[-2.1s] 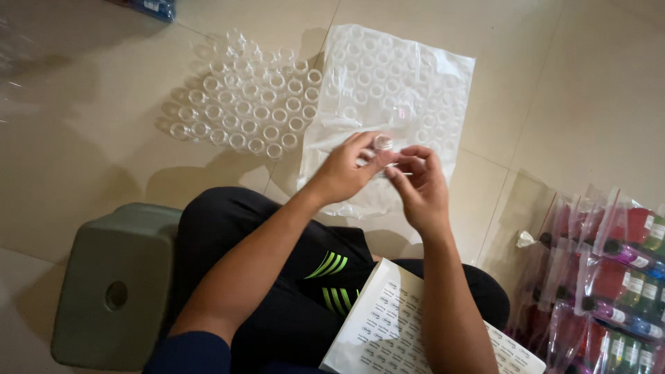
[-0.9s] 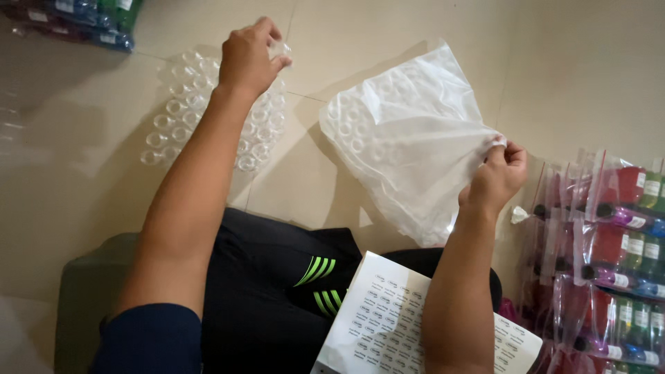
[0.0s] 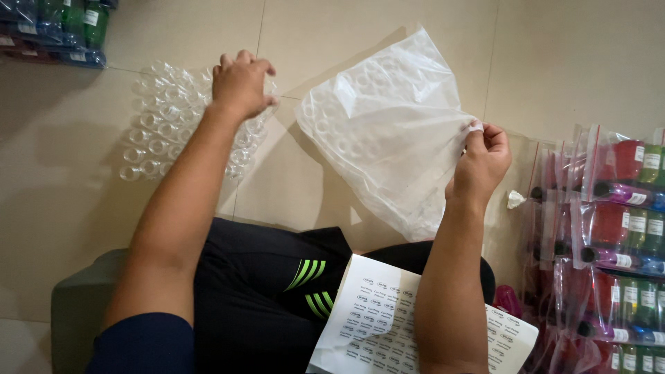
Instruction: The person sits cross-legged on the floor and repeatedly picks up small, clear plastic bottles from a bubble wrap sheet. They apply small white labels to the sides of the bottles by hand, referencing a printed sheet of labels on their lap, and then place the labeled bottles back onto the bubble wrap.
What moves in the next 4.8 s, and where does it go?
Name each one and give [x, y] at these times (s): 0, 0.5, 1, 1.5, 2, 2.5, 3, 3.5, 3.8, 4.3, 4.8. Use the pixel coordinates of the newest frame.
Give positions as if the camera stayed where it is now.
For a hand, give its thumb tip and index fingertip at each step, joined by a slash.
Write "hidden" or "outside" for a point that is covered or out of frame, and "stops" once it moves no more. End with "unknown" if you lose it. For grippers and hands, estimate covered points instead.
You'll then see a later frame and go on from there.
small clear plastic bottle: hidden hidden hidden hidden hidden [385, 157] [360, 177] outside outside [516, 330] [506, 317]
white plastic bag of bottles: [387, 125] [386, 123] [392, 115] [403, 110] [395, 108] [395, 127] stops
printed label sheet: [416, 325] [416, 325] [416, 325] [416, 325] [416, 325] [416, 325] [416, 325] [396, 341] [407, 348] [407, 350] [414, 350]
left hand: [277, 100]/[271, 72] [375, 202]/[387, 194] [392, 189]/[388, 158] [398, 157]/[405, 150] [407, 142]/[411, 144] [392, 181]/[389, 165] [358, 182]/[351, 164] [377, 270]/[378, 265] [375, 275]/[374, 263] [454, 307]/[460, 295] [454, 295]/[451, 278]
right hand: [477, 123]/[475, 130] [441, 125]/[452, 122] [467, 131]/[470, 138] [456, 146]/[465, 144] [447, 149]/[457, 143] [428, 148]/[441, 135] [358, 200]/[360, 180] outside [653, 332]/outside [537, 338]/[532, 316] [523, 324]/[515, 306]

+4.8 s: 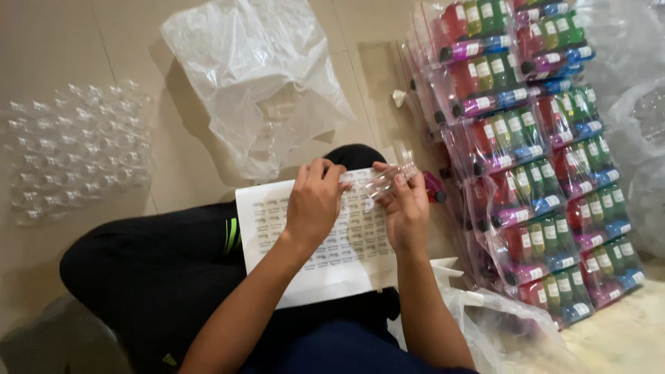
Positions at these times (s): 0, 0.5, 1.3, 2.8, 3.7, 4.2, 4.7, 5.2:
small clear plastic bottle: [391, 180] [378, 177] [310, 161] [166, 80] [189, 79] [189, 80] [196, 83] [196, 83]
small white label: hidden hidden [351, 177] [209, 48] [200, 81] stops
left hand: [350, 184]/[341, 172] [352, 182]/[359, 166] [309, 165]/[310, 155] [136, 81]/[164, 71] [178, 89]/[190, 73] [178, 90]/[187, 72] [183, 92]/[191, 74] [187, 92]/[194, 74]
right hand: [401, 177]/[396, 169] [388, 180]/[388, 163] [354, 177]/[351, 170] [211, 41]/[215, 31] [207, 77]/[203, 70] [209, 82]/[212, 65] stops

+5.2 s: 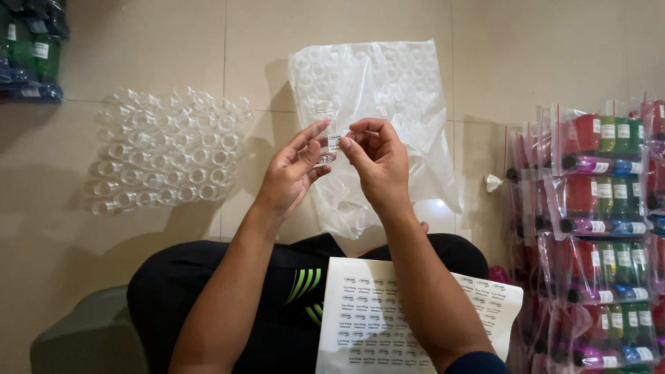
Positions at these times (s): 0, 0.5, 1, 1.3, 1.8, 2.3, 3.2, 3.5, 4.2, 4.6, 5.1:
small clear plastic bottle: [324, 133] [325, 134] [326, 136] [322, 136] [326, 132] [305, 144] [238, 123] [238, 121] [244, 121] stops
printed label sheet: [418, 325] [418, 325] [418, 325] [418, 325] [418, 325] [418, 325] [418, 325] [418, 325] [418, 325] [412, 323] [412, 338]
left hand: [316, 142]/[321, 120] [316, 143]/[323, 121] [315, 144]/[326, 122] [312, 144]/[321, 123] [327, 151]/[319, 128] [307, 141]/[303, 125] [249, 128]/[239, 115] [247, 128]/[236, 114] [364, 214]/[364, 207] [390, 279]/[389, 253] [397, 286]/[401, 260]
right hand: [342, 141]/[354, 127] [341, 140]/[353, 128] [336, 140]/[352, 131] [332, 143]/[347, 127] [335, 146]/[343, 127] [314, 168]/[319, 141] [319, 174]/[317, 153] [319, 176]/[317, 159] [375, 167]/[386, 161] [381, 167]/[393, 163] [363, 183]/[366, 182]

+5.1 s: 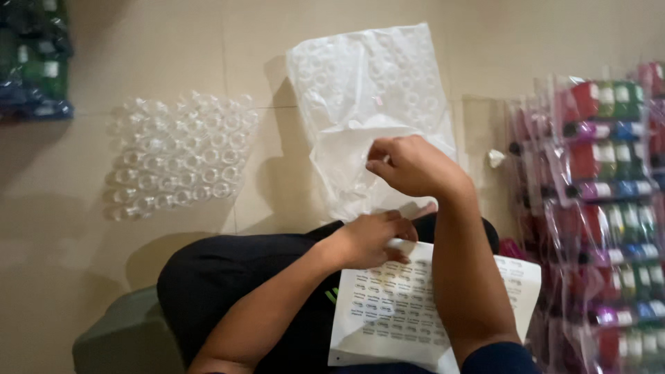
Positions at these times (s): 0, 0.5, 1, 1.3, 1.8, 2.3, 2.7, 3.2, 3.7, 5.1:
small clear plastic bottle: [369, 171] [408, 171] [411, 218] [427, 227] [468, 254] [467, 262] [466, 262] [445, 224] [352, 144] [339, 129]
printed label sheet: [431, 310] [435, 318] [440, 314] [440, 314] [438, 316] [446, 317] [440, 315] [439, 310] stops
small white label: hidden hidden hidden hidden hidden hidden [490, 259] [515, 248] [434, 142] [354, 140]
left hand: [413, 261]/[414, 237] [426, 261]/[427, 241] [430, 235]/[418, 191] [428, 235]/[461, 204] [475, 272]/[485, 258] [479, 269]/[483, 249] [473, 265]/[481, 247] [459, 222]/[454, 216] [353, 161]/[338, 114] [326, 133]/[333, 115]
right hand: [372, 165]/[374, 165] [428, 168]/[422, 160] [420, 219]/[418, 202] [496, 241]/[492, 232] [490, 261]/[492, 259] [506, 260]/[509, 261] [491, 255]/[492, 256] [524, 244]/[525, 239] [449, 129]/[449, 129] [359, 138]/[364, 122]

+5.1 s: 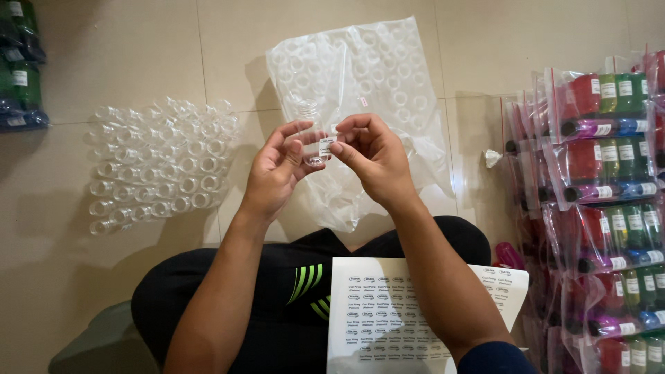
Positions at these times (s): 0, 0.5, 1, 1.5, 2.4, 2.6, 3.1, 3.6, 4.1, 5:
small clear plastic bottle: [312, 135] [315, 136] [316, 138] [319, 140] [236, 151] [233, 151] [233, 145] stops
left hand: [296, 140]/[306, 120] [298, 140]/[311, 121] [298, 141]/[314, 125] [301, 143]/[318, 127] [250, 158]/[235, 138] [244, 156]/[234, 141] [238, 155]/[229, 139] [236, 154]/[229, 136] [346, 199]/[350, 185] [284, 152]/[274, 140]
right hand: [332, 146]/[337, 128] [330, 147]/[341, 130] [331, 149]/[344, 132] [329, 149]/[342, 133] [319, 164]/[324, 132] [320, 165]/[323, 136] [322, 172]/[320, 148] [347, 179]/[348, 174] [364, 167]/[370, 160] [363, 195]/[353, 182]

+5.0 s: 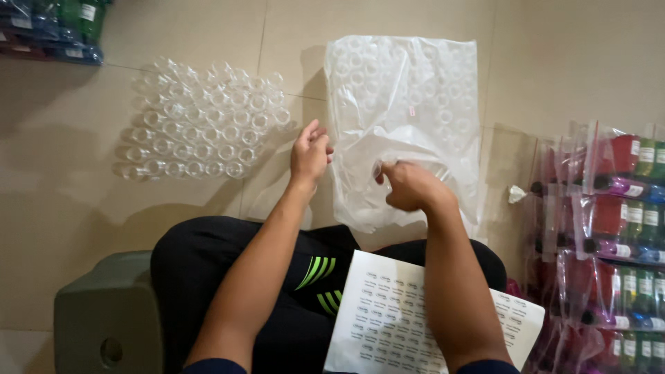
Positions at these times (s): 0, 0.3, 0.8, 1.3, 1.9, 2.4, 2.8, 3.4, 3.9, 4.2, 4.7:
small clear plastic bottle: [380, 171] [389, 183] [408, 189] [388, 150] [391, 251] [373, 210] [365, 195] [366, 194] [371, 200] [384, 212] [382, 210]
printed label sheet: [428, 326] [428, 326] [428, 326] [428, 326] [419, 339] [407, 299] [415, 279] [412, 277] [413, 281] [423, 299] [423, 297]
left hand: [324, 138]/[316, 124] [320, 134]/[302, 120] [310, 129]/[291, 119] [387, 155]/[387, 132] [400, 276]/[398, 268] [384, 229]/[382, 225] [379, 214]/[381, 211] [380, 213]/[382, 211] [383, 220]/[384, 216] [395, 234]/[395, 228] [396, 230]/[393, 225]
right hand: [391, 197]/[383, 182] [396, 203]/[385, 184] [414, 194]/[396, 173] [387, 177]/[398, 141] [488, 113]/[488, 104] outside [491, 227]/[485, 212] [492, 229]/[485, 212] [496, 225]/[487, 222] [505, 220]/[499, 219] [499, 242]/[499, 241]

